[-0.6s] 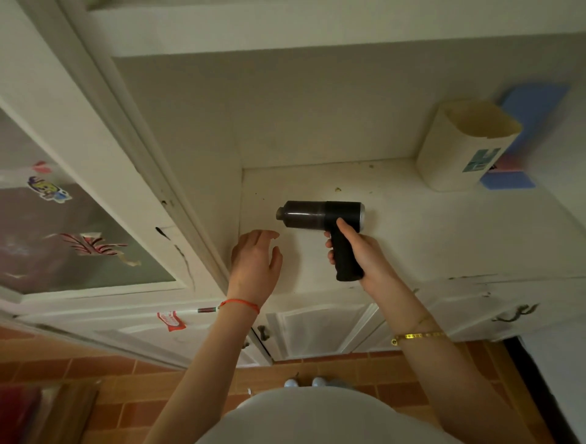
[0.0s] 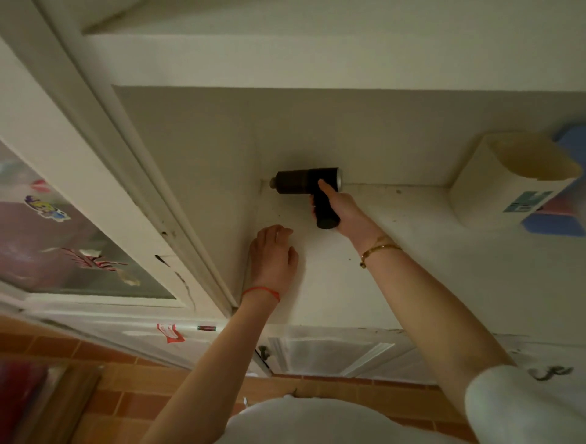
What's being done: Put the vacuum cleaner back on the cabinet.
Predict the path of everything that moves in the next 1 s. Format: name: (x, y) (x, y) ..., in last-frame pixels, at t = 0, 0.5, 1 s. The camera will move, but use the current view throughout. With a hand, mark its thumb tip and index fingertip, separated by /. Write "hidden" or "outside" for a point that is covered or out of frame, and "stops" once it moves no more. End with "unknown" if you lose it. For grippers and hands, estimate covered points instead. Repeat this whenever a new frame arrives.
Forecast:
black handheld vacuum cleaner: (313, 185) (299, 178) (299, 182)
right hand: (317, 183)/(313, 196) (302, 176)/(300, 192) (304, 179)/(319, 201)

